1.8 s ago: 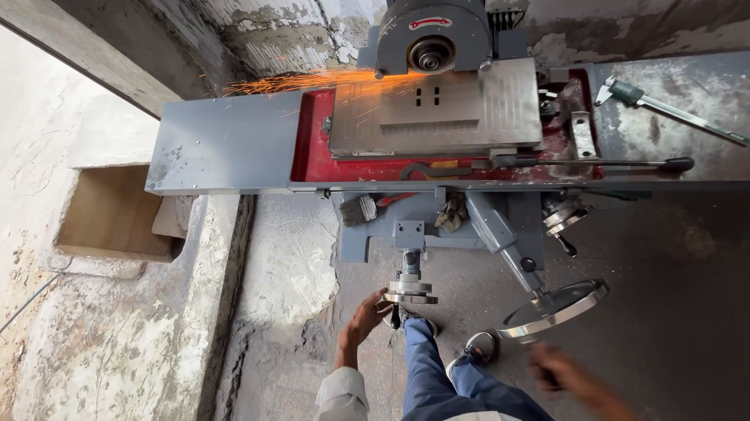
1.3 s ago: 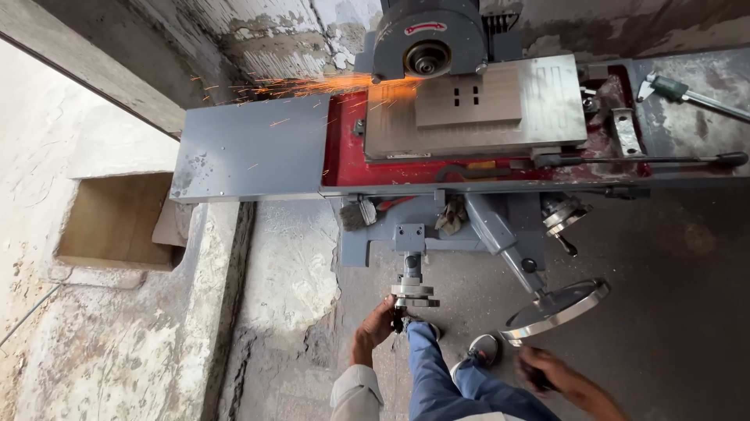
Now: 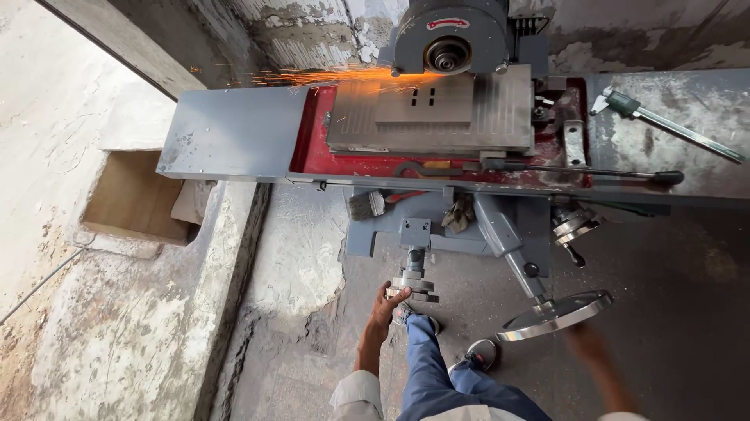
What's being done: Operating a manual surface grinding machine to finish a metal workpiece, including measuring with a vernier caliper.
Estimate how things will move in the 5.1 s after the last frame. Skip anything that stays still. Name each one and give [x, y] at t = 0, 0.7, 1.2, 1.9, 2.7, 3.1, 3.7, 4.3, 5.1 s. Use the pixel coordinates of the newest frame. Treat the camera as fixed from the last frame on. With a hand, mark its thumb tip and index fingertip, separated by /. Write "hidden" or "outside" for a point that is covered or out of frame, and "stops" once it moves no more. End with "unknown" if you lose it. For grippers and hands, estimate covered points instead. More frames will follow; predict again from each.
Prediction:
large chrome-rimmed handwheel: [555, 316] [550, 316] [554, 314] [558, 307] [562, 320] [571, 321] [576, 313] [579, 318] [568, 314]
small chrome handwheel with black handle: [412, 292] [409, 295] [413, 295] [414, 290] [417, 297] [423, 298] [426, 294] [428, 296] [421, 292]
left hand: [408, 292]/[388, 282] [405, 293]/[386, 284] [408, 292]/[389, 284] [429, 294]/[385, 283] [386, 281]/[410, 306] [414, 290]/[415, 313] [409, 284]/[431, 298] [412, 285]/[439, 295] [428, 289]/[433, 295]
right hand: [565, 321]/[566, 329] [594, 325]/[592, 342] [609, 310]/[606, 338] [609, 317]/[601, 346] [538, 337]/[540, 344] [544, 351]/[539, 373] [564, 324]/[570, 325] [538, 344]/[537, 361] [562, 327]/[563, 335]

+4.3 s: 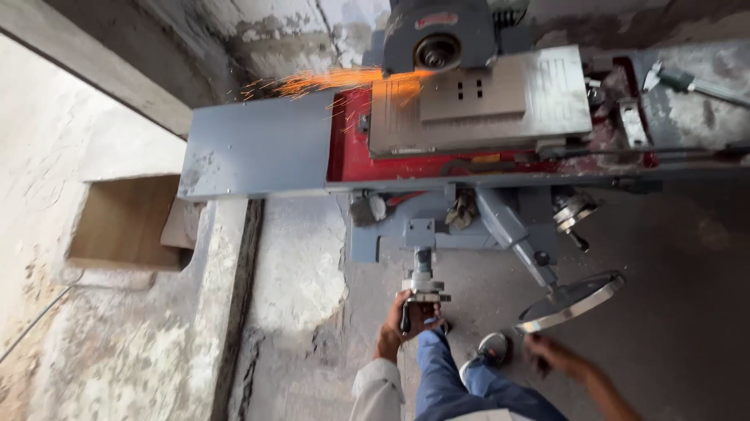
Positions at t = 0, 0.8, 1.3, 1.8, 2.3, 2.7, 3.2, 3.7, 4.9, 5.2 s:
large chrome-rimmed handwheel: [571, 302] [559, 300] [555, 300] [555, 304] [558, 305] [555, 292] stops
small chrome handwheel with black handle: [424, 295] [417, 292] [415, 293] [413, 295] [417, 296] [414, 286] stops
left hand: [408, 285]/[435, 293] [424, 288]/[429, 293] [420, 286]/[425, 294] [440, 291]/[431, 293] [440, 290]/[432, 292] [427, 300]/[425, 294] [440, 302]/[431, 292] [439, 301]/[431, 290] [409, 306]/[406, 307] [382, 283]/[389, 297]
right hand: [534, 332]/[535, 348] [555, 313]/[556, 321] [550, 316]/[549, 319] [522, 337]/[519, 359] [533, 325]/[534, 336] [564, 301]/[566, 307] [614, 287]/[608, 301] [579, 294]/[579, 305] [595, 295]/[598, 287] [525, 326]/[527, 341]

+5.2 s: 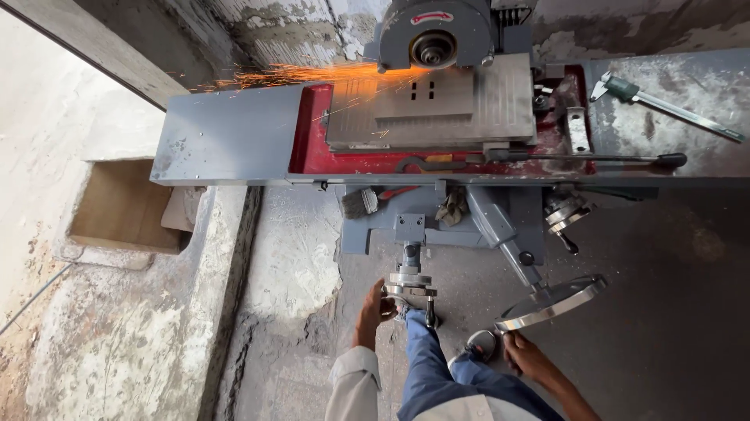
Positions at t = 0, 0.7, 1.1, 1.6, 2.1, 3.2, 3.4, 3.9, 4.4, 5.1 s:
left hand: [380, 281]/[387, 295] [385, 281]/[391, 286] [388, 279]/[397, 283] [389, 281]/[396, 289] [386, 282]/[393, 289] [389, 282]/[407, 284] [388, 279]/[408, 286] [419, 288]/[385, 281] [416, 289]/[382, 282] [432, 292]/[382, 283]
right hand: [522, 333]/[523, 348] [596, 307]/[579, 327] [525, 333]/[518, 349] [532, 340]/[528, 351] [540, 337]/[537, 356] [574, 308]/[571, 313] [520, 329]/[514, 343] [553, 326]/[545, 352] [566, 318]/[558, 338] [504, 332]/[496, 347]

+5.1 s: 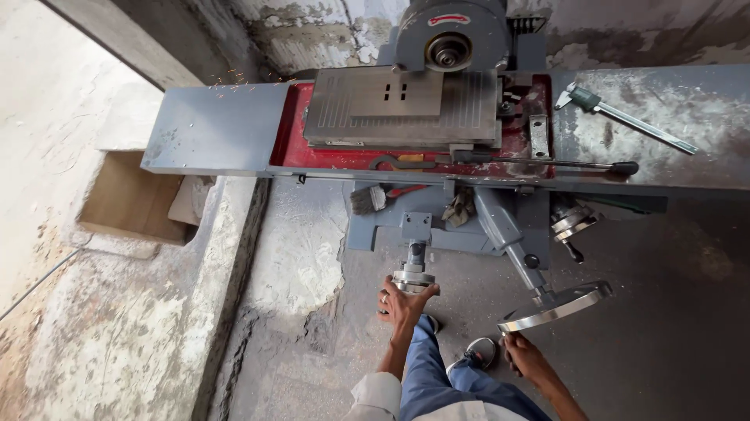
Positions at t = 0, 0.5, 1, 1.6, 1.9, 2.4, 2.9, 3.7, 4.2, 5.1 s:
left hand: [437, 290]/[387, 278] [379, 275]/[389, 288] [393, 274]/[416, 286] [421, 281]/[419, 284] [406, 277]/[415, 288] [399, 277]/[422, 292] [425, 290]/[421, 294] [407, 292]/[420, 292] [415, 292]/[421, 288] [429, 298]/[422, 291]
right hand: [507, 334]/[499, 348] [568, 313]/[572, 313] [570, 317]/[572, 318] [600, 317]/[589, 339] [537, 323]/[539, 330] [532, 325]/[532, 338] [505, 339]/[497, 352] [595, 308]/[592, 325] [579, 320]/[574, 345] [550, 329]/[538, 344]

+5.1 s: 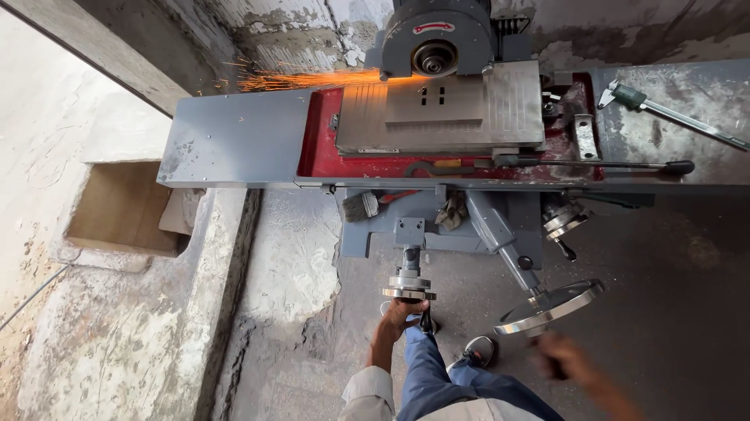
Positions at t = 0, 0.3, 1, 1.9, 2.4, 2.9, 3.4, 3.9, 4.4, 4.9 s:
left hand: [428, 303]/[420, 295] [427, 302]/[420, 293] [405, 319]/[394, 313] [390, 280]/[392, 289] [384, 278]/[397, 285] [391, 282]/[399, 295] [394, 283]/[394, 292] [385, 281]/[394, 289] [392, 281]/[395, 292] [394, 283]/[396, 289]
right hand: [548, 328]/[537, 344] [578, 307]/[577, 311] [594, 305]/[593, 309] [532, 332]/[522, 353] [559, 329]/[547, 344] [581, 317]/[573, 335] [600, 311]/[590, 326] [560, 324]/[559, 342] [555, 328]/[551, 345] [545, 334]/[538, 357]

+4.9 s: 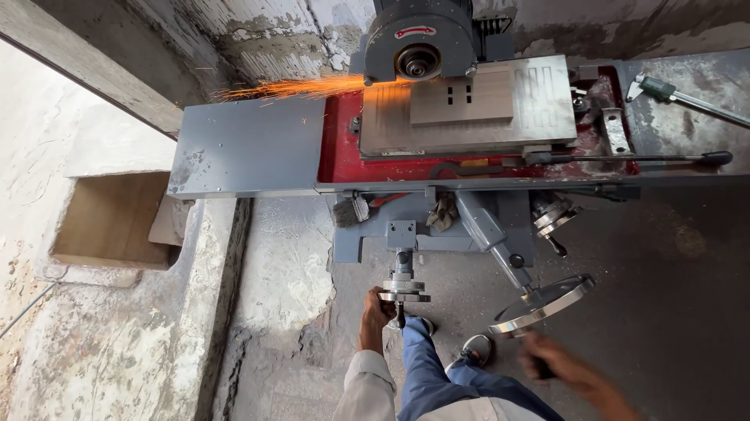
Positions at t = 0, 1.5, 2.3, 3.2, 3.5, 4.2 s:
left hand: [383, 287]/[386, 294] [399, 298]/[390, 291] [381, 284]/[374, 289] [416, 291]/[412, 307] [399, 288]/[409, 304] [391, 285]/[412, 299]
right hand: [531, 329]/[525, 351] [572, 311]/[570, 325] [521, 317]/[521, 321] [607, 288]/[604, 313] [519, 335]/[508, 347] [538, 312]/[537, 314]

